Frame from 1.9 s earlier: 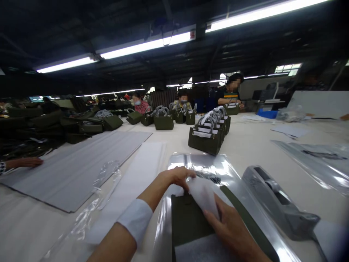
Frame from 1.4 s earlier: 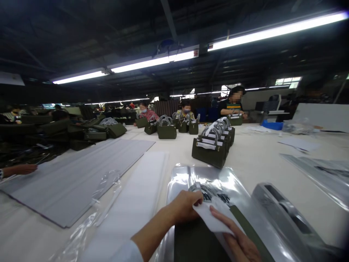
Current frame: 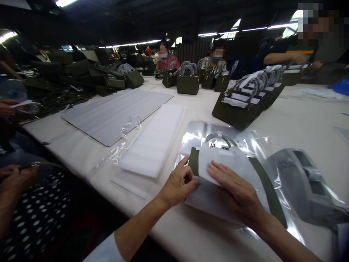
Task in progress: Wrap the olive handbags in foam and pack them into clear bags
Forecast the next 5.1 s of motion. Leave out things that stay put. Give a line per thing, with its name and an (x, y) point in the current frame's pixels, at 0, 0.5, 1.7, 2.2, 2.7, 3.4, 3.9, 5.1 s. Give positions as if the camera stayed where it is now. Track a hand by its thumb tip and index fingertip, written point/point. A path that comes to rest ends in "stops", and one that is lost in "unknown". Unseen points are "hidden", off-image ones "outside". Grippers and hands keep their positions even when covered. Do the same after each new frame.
white foam wrapping sheet: (226, 180) (226, 180) hidden hidden (218, 180) (220, 176) (219, 176) (222, 177)
right hand: (222, 186)/(209, 171) (216, 195)/(198, 183) outside outside outside (205, 182)/(200, 187) (210, 183)/(207, 187) (206, 234)/(192, 198)

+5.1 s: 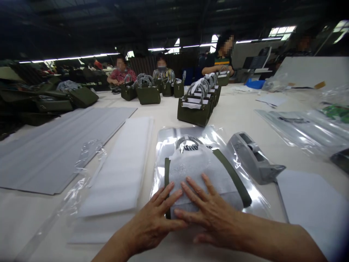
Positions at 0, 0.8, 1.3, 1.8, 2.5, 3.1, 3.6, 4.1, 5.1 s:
olive handbag with wrapped handles: (201, 179) (253, 185) outside outside stops
white foam wrapping sheet: (199, 179) (245, 183) outside (344, 187) stops
clear printed plastic bag: (196, 160) (196, 160) (196, 160) (196, 160) (203, 169) (201, 169) (200, 167) (199, 165) (205, 169)
left hand: (168, 222)/(186, 224) (176, 238)/(188, 236) (195, 210)/(200, 198) (202, 210)/(205, 211) (199, 213)/(200, 201) (196, 199)/(197, 195) (200, 200)/(201, 189) (198, 200)/(196, 205) (201, 182)/(196, 188)
right hand: (200, 249)/(177, 217) (315, 123)/(320, 130) outside (306, 219)/(307, 191) (252, 227)/(243, 222) (243, 209)/(239, 209) (229, 194)/(226, 195) (242, 187)/(240, 191) (226, 203)/(222, 204)

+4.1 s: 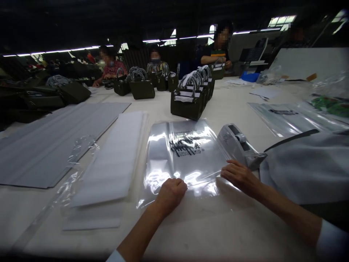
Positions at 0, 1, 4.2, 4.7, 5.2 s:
olive handbag with wrapped handles: (311, 178) (311, 178) (311, 178) (340, 186) (274, 221)
white foam wrapping sheet: (308, 169) (308, 169) (308, 169) (322, 171) (258, 213)
clear printed plastic bag: (188, 156) (193, 159) (183, 156) (185, 160) (179, 161)
left hand: (185, 188)/(183, 192) (187, 171)/(183, 176) (190, 153)/(190, 157) (194, 154)/(193, 155) (202, 152)/(196, 156)
right hand: (225, 174)/(224, 177) (209, 188)/(206, 189) unknown

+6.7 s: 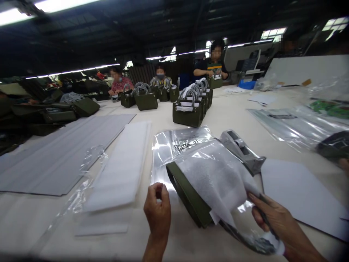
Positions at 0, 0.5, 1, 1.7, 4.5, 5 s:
olive handbag with wrapped handles: (207, 186) (210, 184) (198, 171) (203, 173) (190, 160) (190, 160)
white foam wrapping sheet: (214, 178) (218, 178) (216, 168) (208, 169) (203, 164) (203, 164)
clear printed plastic bag: (194, 167) (202, 166) (197, 164) (205, 168) (192, 166) (193, 166)
white and brown cardboard sheet: (300, 193) (300, 193) (300, 193) (300, 193) (218, 203) (192, 160)
left hand: (167, 190)/(167, 190) (185, 184)/(188, 179) (178, 185)/(180, 193) (183, 200)/(187, 198) (184, 209)/(163, 191) (202, 197)/(201, 183)
right hand: (247, 193)/(247, 200) (244, 196)/(242, 200) (230, 191)/(234, 210) (228, 190)/(227, 194) (253, 208)/(251, 209) (220, 157)/(220, 156)

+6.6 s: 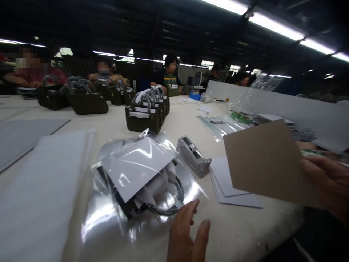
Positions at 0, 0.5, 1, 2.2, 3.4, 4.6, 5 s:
olive handbag with wrapped handles: (139, 180) (139, 180) (149, 172) (154, 172) (148, 177) (121, 165) outside
white foam wrapping sheet: (150, 189) (150, 189) (166, 177) (172, 179) (160, 191) (131, 145) hidden
clear printed plastic bag: (143, 182) (143, 182) (154, 178) (160, 177) (157, 177) (130, 150) (171, 243)
white and brown cardboard sheet: (137, 166) (137, 166) (150, 161) (154, 160) (150, 161) (93, 164) hidden
white and brown cardboard sheet: hidden hidden hidden (179, 207) hidden (152, 190) hidden
left hand: (207, 223)/(200, 203) (211, 246)/(208, 228) (169, 203)/(166, 204) (165, 195)/(159, 199) (142, 183)/(151, 177) (32, 23)/(36, 33) (119, 105)/(114, 114)

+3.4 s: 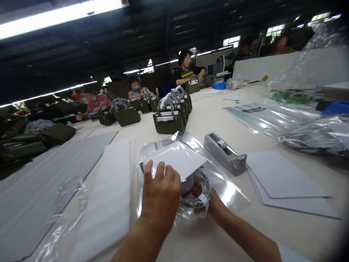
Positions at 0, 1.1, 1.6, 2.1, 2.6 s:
olive handbag with wrapped handles: (176, 175) (155, 165) (193, 238) (200, 225) (191, 196)
white foam wrapping sheet: (185, 186) (159, 150) (197, 254) (211, 235) (194, 207)
clear printed plastic bag: (183, 175) (159, 154) (197, 229) (200, 225) (193, 202)
white and brown cardboard sheet: (176, 162) (136, 165) hidden hidden hidden
white and brown cardboard sheet: hidden (184, 170) outside outside (206, 229)
left hand: (172, 180)/(179, 175) (96, 84)/(99, 89) (147, 122)/(145, 130) (163, 132)/(163, 140) outside
right hand: (193, 189)/(196, 197) (187, 94)/(192, 97) (234, 168)/(264, 185) unknown

